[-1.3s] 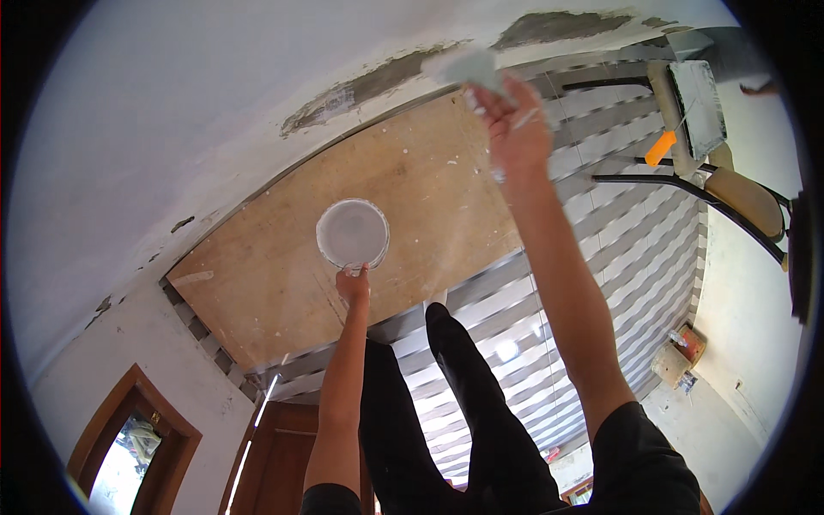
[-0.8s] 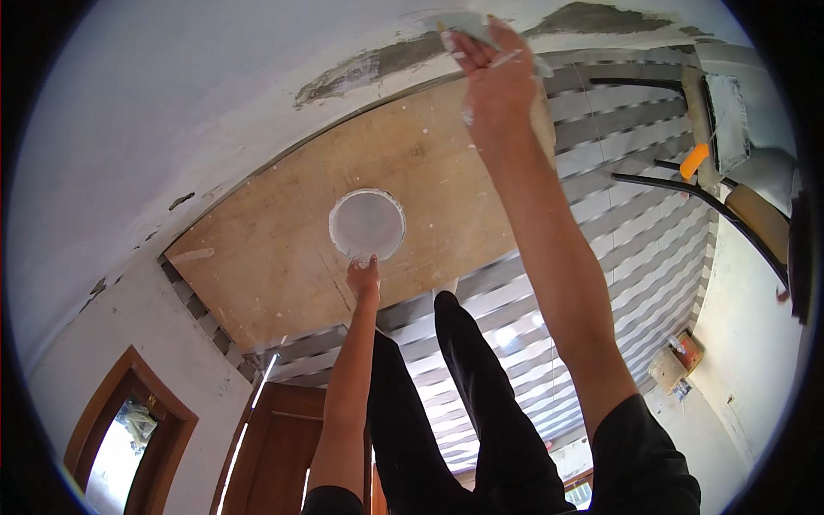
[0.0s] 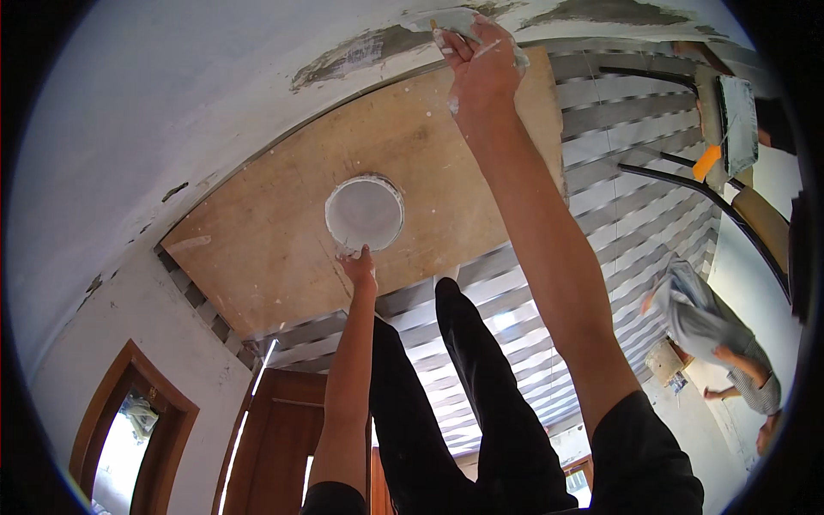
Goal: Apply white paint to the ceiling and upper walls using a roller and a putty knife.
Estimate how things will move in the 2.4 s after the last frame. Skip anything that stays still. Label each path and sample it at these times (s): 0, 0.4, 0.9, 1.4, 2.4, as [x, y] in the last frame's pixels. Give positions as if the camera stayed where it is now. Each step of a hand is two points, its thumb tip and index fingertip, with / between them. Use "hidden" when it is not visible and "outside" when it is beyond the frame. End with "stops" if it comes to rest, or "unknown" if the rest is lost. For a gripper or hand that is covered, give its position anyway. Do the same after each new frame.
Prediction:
putty knife: [461, 26] [546, 27] [462, 34] [479, 13] [419, 35]
right hand: [485, 24]/[480, 21] [592, 25]/[563, 1] [493, 57]/[483, 42] [503, 10]/[488, 4] [443, 34]/[442, 31]

